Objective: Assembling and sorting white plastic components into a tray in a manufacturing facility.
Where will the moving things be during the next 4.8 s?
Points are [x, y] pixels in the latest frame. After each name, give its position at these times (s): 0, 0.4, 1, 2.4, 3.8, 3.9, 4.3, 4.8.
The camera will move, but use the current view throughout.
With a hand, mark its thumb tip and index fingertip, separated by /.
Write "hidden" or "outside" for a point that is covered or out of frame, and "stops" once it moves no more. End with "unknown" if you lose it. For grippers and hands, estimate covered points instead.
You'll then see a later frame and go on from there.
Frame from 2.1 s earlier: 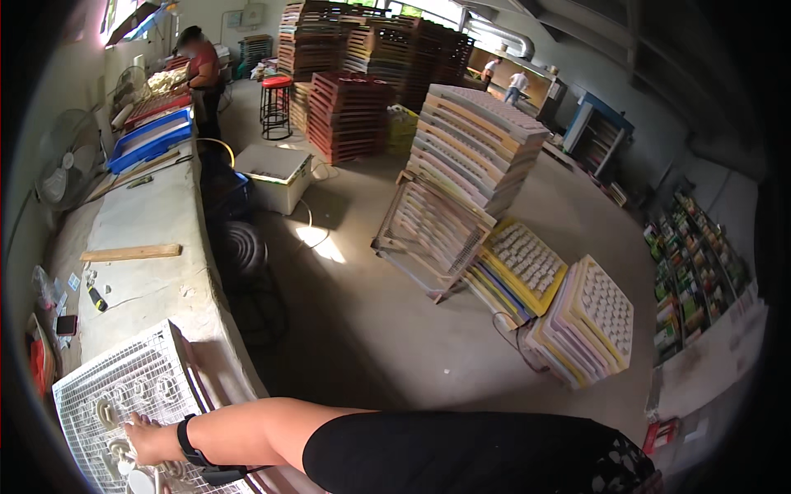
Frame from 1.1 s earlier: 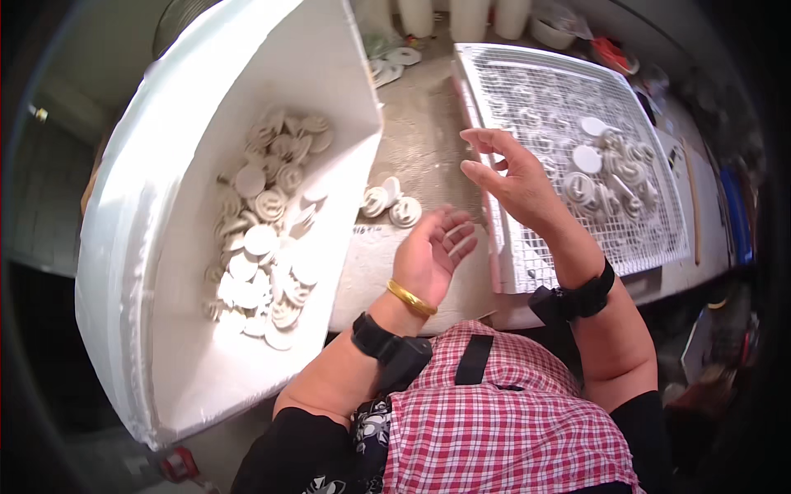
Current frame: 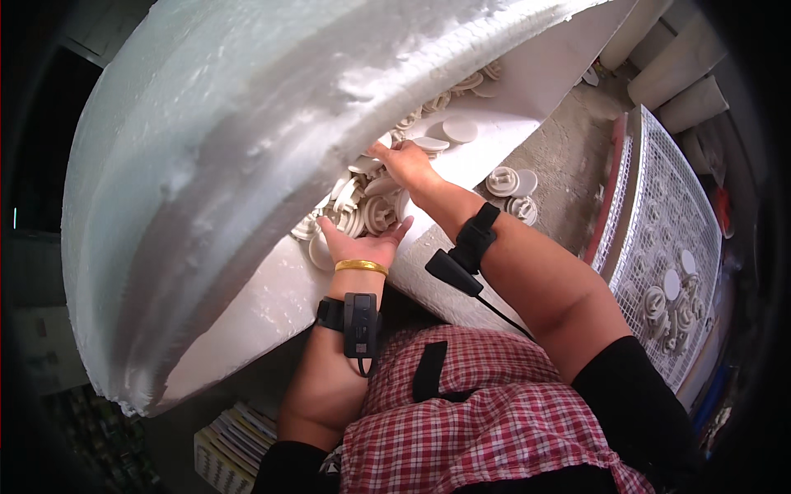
bunch of white plastic discs: [367, 201] [381, 208] hidden [393, 172] [681, 290] [681, 288] [668, 273] [668, 273]
left hand: [325, 210]/[368, 200] [329, 209]/[364, 192] [314, 203]/[359, 182] [351, 185]/[383, 174] [695, 269]/[687, 274] [697, 270]/[688, 274] [601, 246]/[595, 239] [441, 181]/[426, 140]
right hand: [364, 138]/[391, 148] [356, 141]/[365, 156] [340, 134]/[345, 152] [392, 147]/[386, 147] [686, 296]/[680, 292] [685, 297]/[679, 292] [699, 302]/[707, 297] [515, 256]/[509, 183]

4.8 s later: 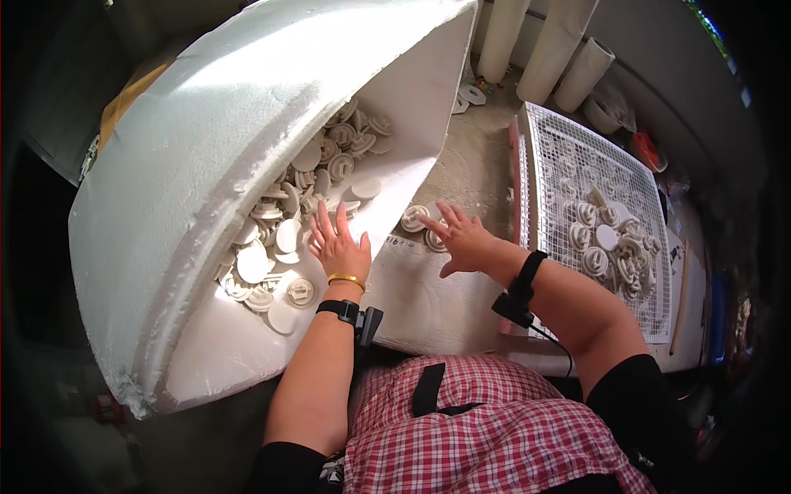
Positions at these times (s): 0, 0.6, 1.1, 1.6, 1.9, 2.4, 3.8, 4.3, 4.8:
small cluster of white plastic discs: [426, 227] [421, 225] [413, 235] [419, 229] [422, 221] [352, 188] [598, 221] hidden hidden
white plastic disc: hidden hidden hidden hidden hidden hidden hidden [609, 198] [586, 192]
white plastic disc: hidden hidden hidden hidden hidden hidden hidden [571, 220] [542, 161]
white plastic disc: hidden hidden hidden [326, 226] [327, 211] [330, 216] [580, 240] [575, 242] [558, 168]
left hand: [362, 235]/[339, 204] [370, 206]/[361, 182] [380, 227]/[374, 197] [346, 218]/[320, 210] [300, 198]/[308, 204] [302, 190]/[314, 201] [587, 205]/[587, 208] [582, 211]/[575, 219] [544, 146]/[542, 153]
right hand: [446, 276]/[418, 217] [443, 251]/[410, 214] [432, 263]/[401, 233] [434, 255]/[413, 220] [435, 244]/[418, 211] [353, 183]/[351, 176] [599, 245]/[598, 222] [613, 226]/[607, 213] [586, 186]/[582, 178]

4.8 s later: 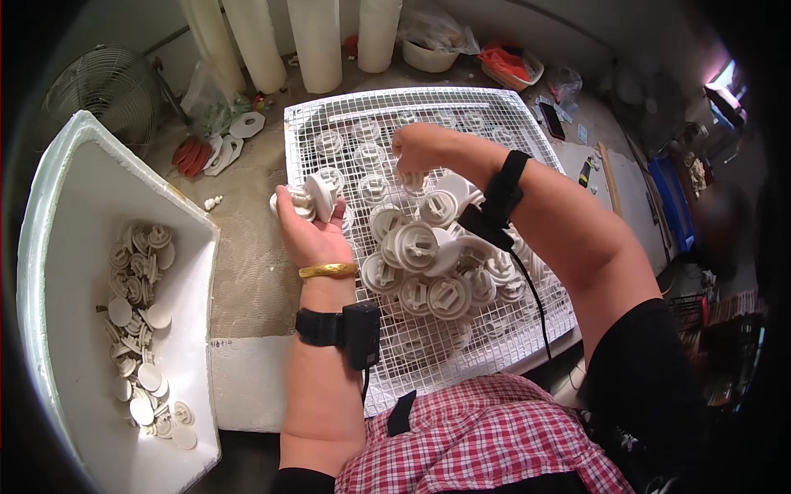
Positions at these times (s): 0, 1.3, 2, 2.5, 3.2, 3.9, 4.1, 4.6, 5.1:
white plastic disc: [410, 177] [336, 110] [346, 110] stops
white plastic disc: [292, 203] [324, 195] [333, 189] [356, 184] [390, 106] [392, 107] [392, 106] hidden hidden
white plastic disc: [320, 196] [360, 211] [365, 211] [376, 227] [373, 198] [367, 198] [368, 199] [366, 200] [356, 196]
left hand: [277, 188]/[294, 188] [328, 196]/[341, 190] [329, 197]/[345, 188] [339, 195]/[366, 189] [348, 188]/[372, 181] [363, 196]/[369, 182] [364, 196]/[370, 183] [361, 195]/[370, 181] [334, 194]/[361, 176]
right hand: [403, 172]/[399, 160] [331, 117]/[343, 102] [346, 115]/[358, 99] [376, 203]/[340, 178] [389, 113]/[400, 97] [400, 113]/[394, 98] [393, 105]/[391, 89] [356, 112]/[342, 105] [353, 112]/[350, 104]

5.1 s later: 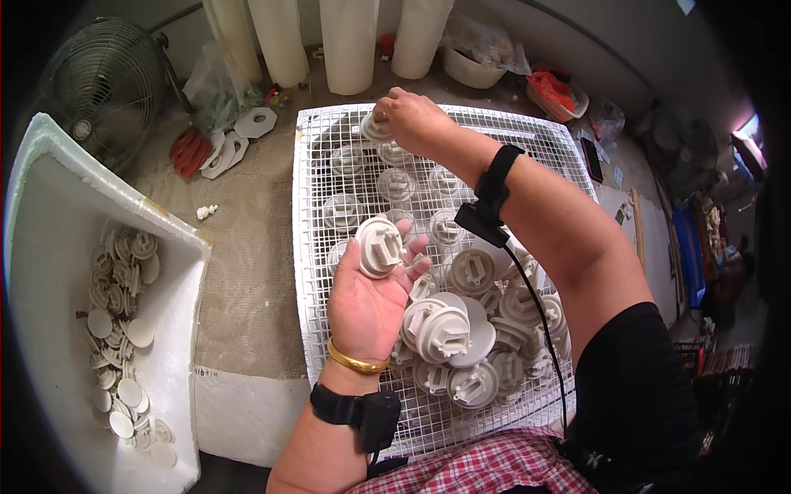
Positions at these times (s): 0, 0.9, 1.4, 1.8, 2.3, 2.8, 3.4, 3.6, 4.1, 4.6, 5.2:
white plastic disc: [378, 246] [389, 232] [472, 124] stops
white plastic disc: hidden hidden [498, 245] [498, 245] [494, 244] [515, 186] [512, 190] [512, 186] [517, 160] [513, 160] [504, 132]
small stack of white plastic discs: [445, 330] [445, 330] [445, 330] [451, 335] [450, 355] [451, 361] stops
left hand: [351, 241]/[388, 219] [355, 242]/[385, 208] [434, 272]/[427, 245] [457, 300]/[449, 268] [473, 364]/[469, 314] [476, 376]/[476, 321] [476, 374]/[477, 318] [476, 372]/[476, 317] [477, 371]/[478, 316] [476, 369]/[478, 314] [469, 374]/[476, 316]
right hand: [383, 124]/[380, 113] [403, 246]/[385, 208] [479, 129]/[468, 111] [483, 130]/[468, 111] [493, 240]/[477, 220] [515, 198]/[513, 189] [515, 197]/[508, 177] [515, 192]/[509, 176] [516, 156]/[525, 147] [525, 165]/[513, 150] [511, 136]/[506, 124]

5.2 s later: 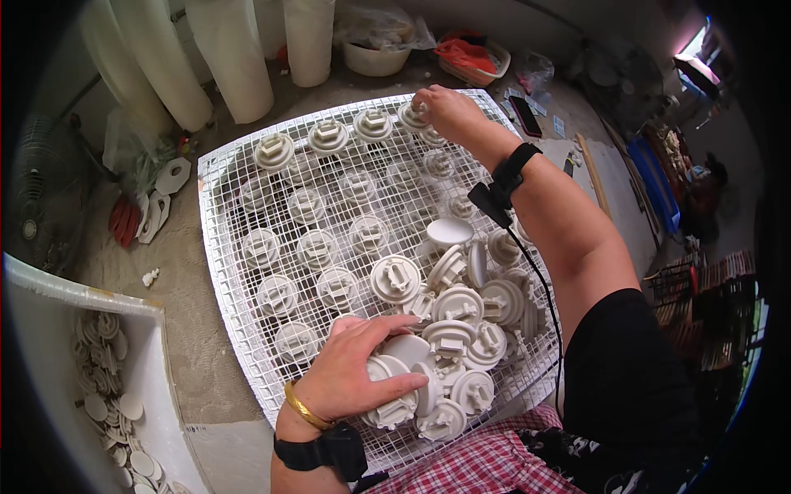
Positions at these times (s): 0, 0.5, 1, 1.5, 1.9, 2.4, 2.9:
white plastic disc: [450, 231] [451, 229] [458, 177] [461, 179] [461, 184] [462, 127] [451, 111]
right hand: [424, 118]/[417, 106] [421, 229]/[429, 201] [464, 167]/[456, 161] [462, 178]/[459, 159] [480, 181]/[460, 160] [467, 133]/[465, 121] [456, 114]/[455, 102]

